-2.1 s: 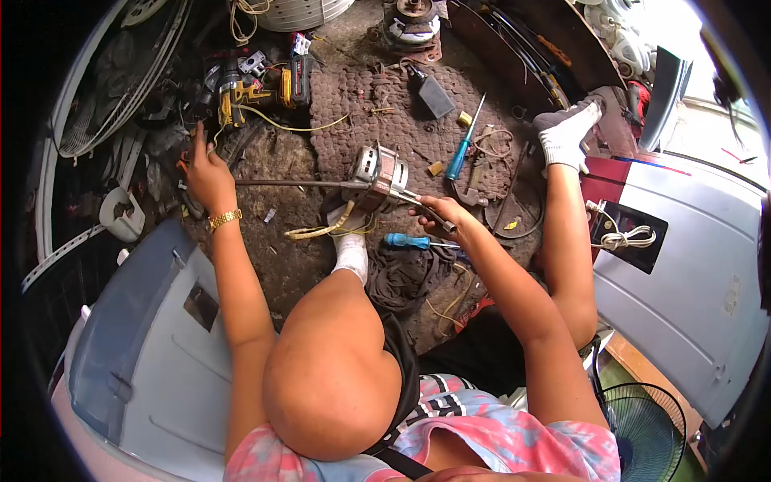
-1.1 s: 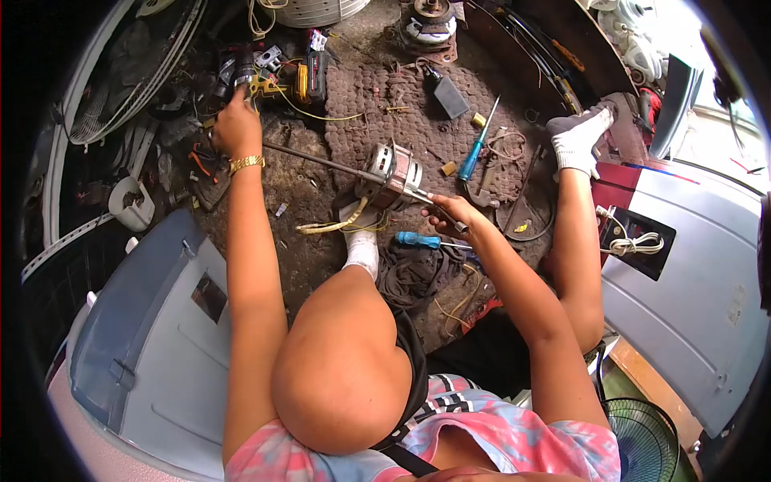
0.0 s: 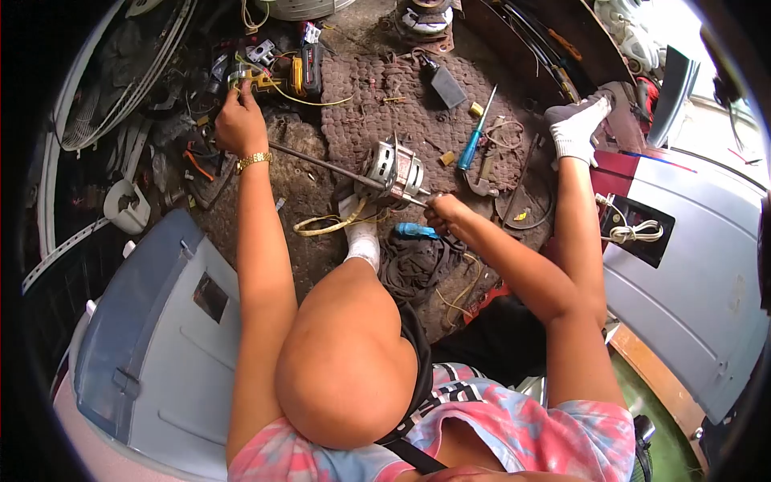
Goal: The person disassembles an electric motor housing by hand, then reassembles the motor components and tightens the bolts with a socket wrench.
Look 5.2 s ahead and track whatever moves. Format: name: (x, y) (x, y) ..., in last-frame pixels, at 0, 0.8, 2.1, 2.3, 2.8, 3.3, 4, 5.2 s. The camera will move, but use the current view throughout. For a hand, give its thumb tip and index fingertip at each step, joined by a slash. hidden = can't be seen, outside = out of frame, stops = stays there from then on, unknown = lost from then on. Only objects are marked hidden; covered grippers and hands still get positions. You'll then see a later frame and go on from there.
electric motor: (393, 172) (393, 172) (393, 172) (393, 172) (387, 167) (386, 164) (396, 163) (419, 160)
Y-shaped socket wrench: (431, 207) (420, 195) (435, 155) (449, 153) (434, 164) (432, 174) (445, 174) (455, 162)
long T-handle socket wrench: (313, 160) (302, 164) (293, 196) stops
left hand: (248, 81)/(241, 91) (235, 103)/(234, 113) (342, 197)/(345, 180) (328, 205)/(335, 191) (361, 186)/(358, 180) (360, 182)/(357, 173) (372, 178)/(366, 168) (403, 163)/(388, 155)
right hand: (423, 200)/(431, 209) (414, 184)/(420, 191) (436, 176)/(421, 165) (447, 148)/(446, 137) (426, 169)/(426, 168) (431, 183)/(422, 177) (443, 190)/(439, 182) (458, 154)/(453, 155)

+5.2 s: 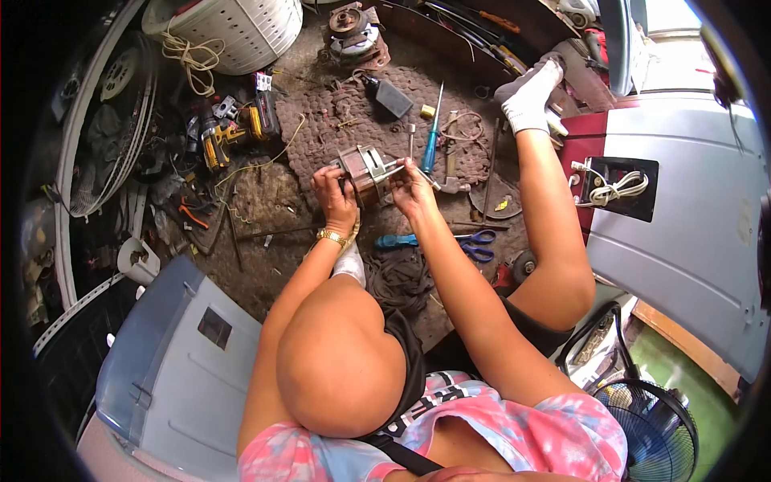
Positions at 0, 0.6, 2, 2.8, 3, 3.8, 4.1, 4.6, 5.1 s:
electric motor: (363, 172) (362, 170) (361, 170) (361, 171) (360, 169) (366, 179) (360, 192) (351, 203) (363, 207)
Y-shaped socket wrench: (408, 166) (404, 173) (406, 174) (406, 170) (409, 170) (407, 106) (415, 109) (390, 131) (396, 177)
left hand: (352, 179)/(341, 175) (358, 190)/(345, 179) (356, 189)/(344, 183) (357, 195)/(347, 187) (351, 195)/(343, 188) (362, 154)/(351, 151) (352, 181)/(345, 170) (340, 200)/(336, 188) (353, 210)/(345, 193)
right hand: (409, 158)/(405, 160) (379, 174)/(393, 170) (382, 178)/(395, 176) (381, 177)/(393, 177) (383, 175)/(393, 175) (406, 99)/(392, 101) (406, 108)/(395, 99) (379, 148)/(389, 140) (381, 179)/(388, 183)

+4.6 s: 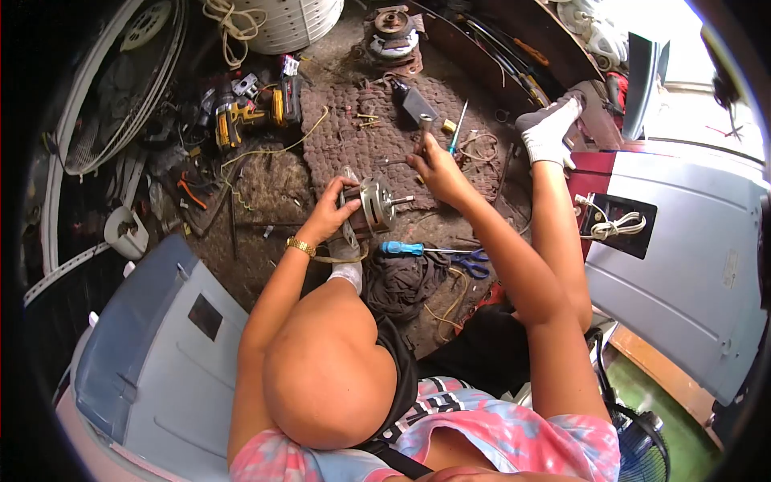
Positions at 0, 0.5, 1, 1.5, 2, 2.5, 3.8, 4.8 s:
electric motor: (369, 206) (382, 212) (375, 206) (362, 199) (361, 189) (366, 185) (367, 185) (376, 182)
Y-shaped socket wrench: (423, 142) (420, 188) (414, 177) (397, 156) (392, 143) (392, 132) (370, 141) (383, 137)
left hand: (360, 201)/(356, 188) (373, 213)/(366, 195) (383, 211)/(363, 190) (359, 189)/(342, 166) (327, 172)/(331, 172) (336, 170)/(338, 170) (336, 169)/(336, 168) (346, 165)/(346, 164)
right hand: (409, 156)/(420, 150) (405, 187)/(411, 192) (392, 178)/(412, 179) (395, 167)/(395, 156) (385, 139)/(383, 149) (386, 132)/(386, 128) (373, 148)/(370, 142) (385, 143)/(385, 145)

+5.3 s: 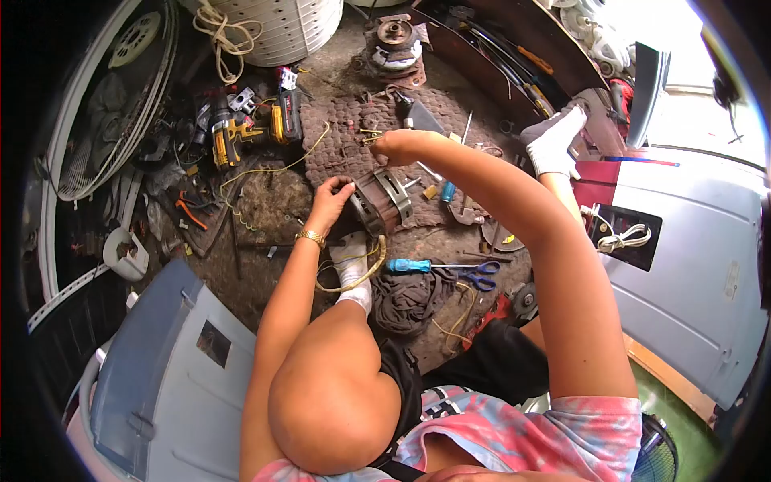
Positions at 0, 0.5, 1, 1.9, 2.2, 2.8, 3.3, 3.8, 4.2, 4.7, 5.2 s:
electric motor: (381, 200) (380, 202) (380, 202) (382, 202) (385, 201) (382, 200) (382, 202) (379, 220) (375, 199) (384, 194) (387, 193)
Y-shaped socket wrench: (388, 157) (389, 158) (401, 156) (395, 160) (402, 164) (404, 157) (427, 206) (452, 203) (486, 186) (425, 158) (429, 157)
left hand: (353, 184)/(352, 183) (355, 184)/(353, 182) (355, 184)/(353, 183) (358, 184)/(355, 183) (362, 184)/(358, 183) (347, 138)/(339, 136) (364, 174)/(370, 202) (358, 230)/(348, 209) (358, 221)/(346, 197) (368, 195)/(354, 172) (372, 201)/(359, 171)
right hand: (389, 162)/(383, 161) (388, 163)/(387, 161) (404, 163)/(397, 160) (398, 168)/(397, 163) (403, 169)/(406, 167) (397, 161)/(406, 155) (404, 180)/(415, 200) (433, 217)/(452, 203) (470, 198)/(472, 160) (408, 159)/(416, 164) (409, 157)/(419, 164)

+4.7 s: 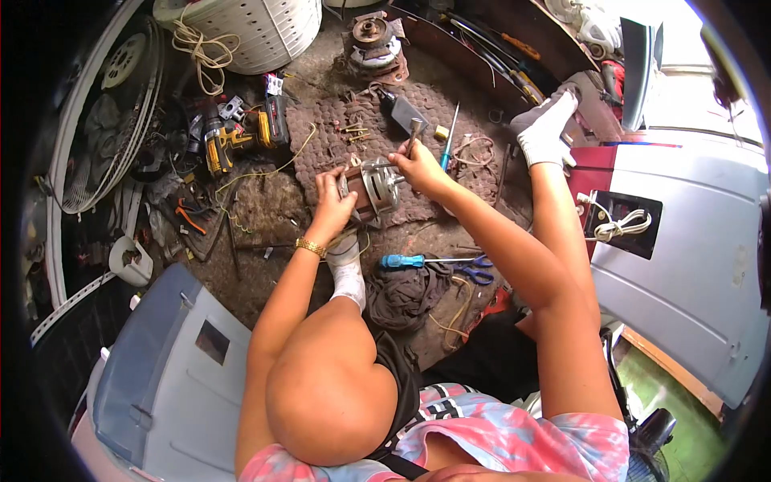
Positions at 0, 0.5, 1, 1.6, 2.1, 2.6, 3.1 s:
electric motor: (370, 190) (373, 190) (379, 186) (368, 191) (376, 188) (379, 189) (386, 187)
Y-shaped socket wrench: (407, 152) (411, 151) (415, 145) (414, 152) (414, 146) (429, 153) (413, 154)
left hand: (352, 193)/(338, 170) (357, 198)/(343, 169) (364, 191)/(351, 163) (349, 204)/(340, 175) (367, 193)/(349, 169) (356, 177)/(355, 173) (364, 173)/(361, 169)
right hand: (389, 154)/(399, 158) (392, 153)/(401, 159) (392, 147)/(412, 141) (399, 151)/(398, 156) (413, 157)/(410, 156) (429, 156)/(414, 159) (408, 163)/(412, 165)

